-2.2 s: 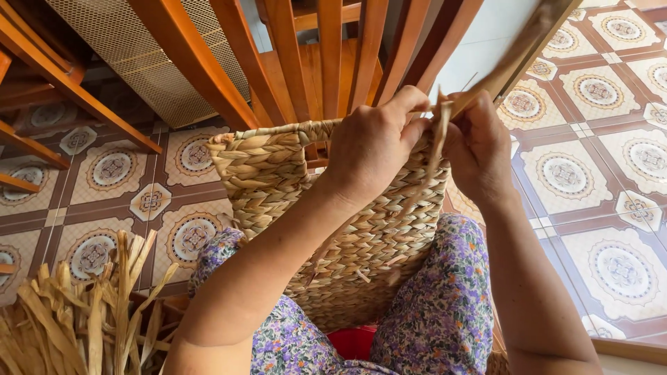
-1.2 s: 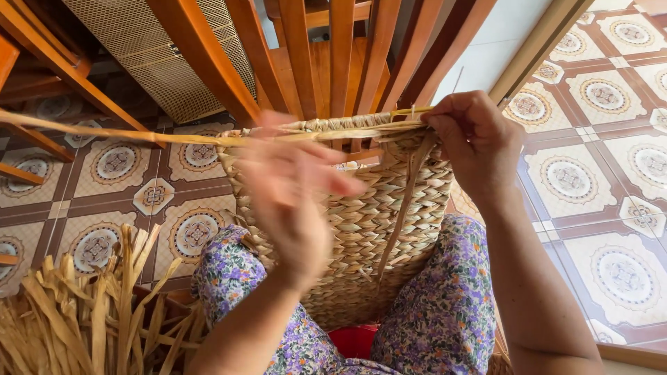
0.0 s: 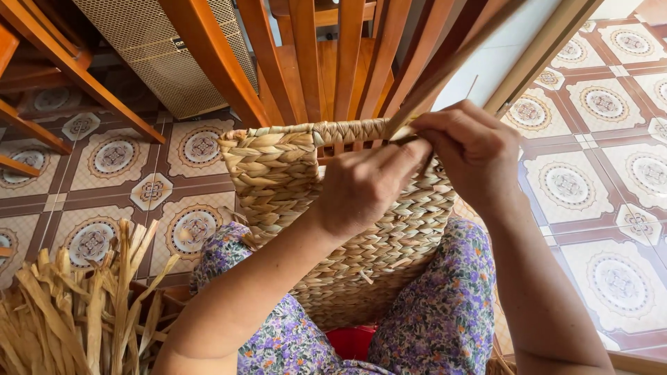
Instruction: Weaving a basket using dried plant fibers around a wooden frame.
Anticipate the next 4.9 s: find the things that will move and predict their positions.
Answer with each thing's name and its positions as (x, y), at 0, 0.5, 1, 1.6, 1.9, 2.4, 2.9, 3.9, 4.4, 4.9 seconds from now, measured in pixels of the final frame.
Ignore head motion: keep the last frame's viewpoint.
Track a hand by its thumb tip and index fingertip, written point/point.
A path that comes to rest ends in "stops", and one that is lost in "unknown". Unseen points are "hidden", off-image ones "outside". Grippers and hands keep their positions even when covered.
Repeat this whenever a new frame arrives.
dried fiber strand: (448, 68) (260, 140) (286, 203) (376, 79) (342, 87) (385, 77) (415, 164) (409, 168) (441, 198) (439, 188)
left hand: (422, 151)/(421, 140) (336, 144)/(338, 147) (396, 133)/(389, 130) (376, 168)/(372, 169) (376, 148)/(352, 114) (399, 134)/(383, 82) (413, 151)/(421, 134) (412, 153)/(418, 137) (422, 161)/(418, 144) (407, 119)/(429, 95)
right hand: (425, 122)/(420, 123) (428, 116)/(430, 119) (420, 148)/(416, 128) (415, 118)/(420, 119) (425, 133)/(412, 124) (430, 134)/(421, 129) (436, 93)/(424, 93) (417, 123)/(397, 120) (400, 107)/(394, 110) (408, 116)/(400, 119)

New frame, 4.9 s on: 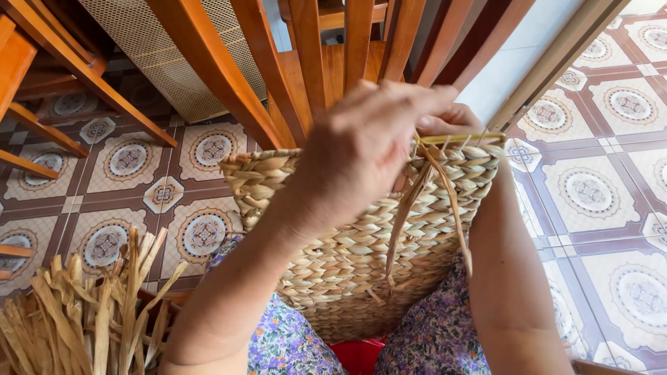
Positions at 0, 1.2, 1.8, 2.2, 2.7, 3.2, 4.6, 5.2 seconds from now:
dried fiber strand: (453, 203) (427, 139) (353, 93) (390, 85) (410, 92) (411, 117) hidden hidden
left hand: (420, 129)/(444, 104) (412, 141)/(406, 140) (399, 145)/(393, 138) (401, 145)/(391, 141) (402, 143)/(392, 139) (403, 143)/(392, 138) (401, 147)/(398, 139) (420, 137)/(405, 146)
right hand: (421, 122)/(413, 124) (450, 98)/(433, 122) (410, 124)/(394, 113) (421, 97)/(403, 83) (427, 103)/(420, 101) (433, 122)/(417, 114) (416, 142)/(397, 135) (435, 135)/(408, 132)

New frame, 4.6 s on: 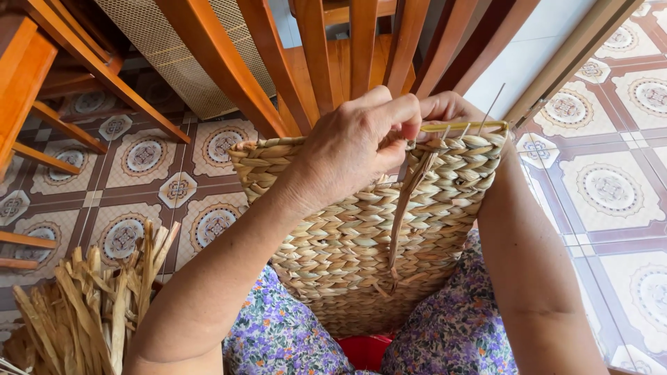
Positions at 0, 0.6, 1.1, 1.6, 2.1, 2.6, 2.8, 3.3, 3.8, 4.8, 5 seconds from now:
dried fiber strand: hidden hidden (436, 166) (426, 180) (471, 139) (480, 134) (487, 138) (496, 135) (504, 138) (496, 139) (500, 142)
dried fiber strand: (399, 214) (399, 214) (399, 214) (399, 214) (399, 214) (399, 214) (399, 214) (399, 214) (399, 214) (373, 181) (368, 176)
left hand: (406, 143)/(403, 135) (425, 133)/(410, 142) (416, 188)/(407, 143) (416, 165)/(427, 152) (397, 158)/(407, 154) (391, 118)/(419, 87) (385, 130)/(431, 118) (400, 136)/(414, 133) (401, 143)/(407, 143) (394, 150)/(388, 138) (340, 199)/(342, 190)
right hand: (422, 138)/(403, 131) (442, 130)/(414, 127) (424, 128)/(412, 128) (493, 95)/(487, 76) (436, 143)/(478, 76) (439, 131)/(434, 131) (463, 141)/(457, 140) (489, 139)/(474, 137) (502, 141)/(490, 139) (506, 144)/(499, 140) (510, 152)/(502, 144)

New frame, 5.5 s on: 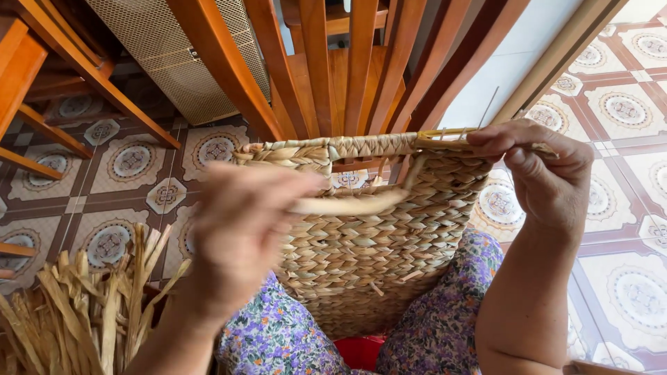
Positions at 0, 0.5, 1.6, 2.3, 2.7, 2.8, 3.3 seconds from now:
dried fiber strand: (485, 146) (486, 152) (451, 177) (463, 180) stops
dried fiber strand: (349, 205) (390, 217) (409, 213) (414, 218) (414, 221) (423, 221) (398, 217)
left hand: (311, 206)/(312, 188) (398, 192)/(407, 181) (411, 143)/(409, 131) (415, 145)/(417, 125) (420, 149)/(415, 134) (423, 149)/(416, 133) (413, 149)/(399, 148)
right hand: (509, 158)/(496, 154) (508, 163)/(494, 161) (489, 200)/(477, 192) (415, 139)/(403, 143) (417, 130)/(405, 141) (418, 129)/(406, 141) (411, 132)/(401, 142)

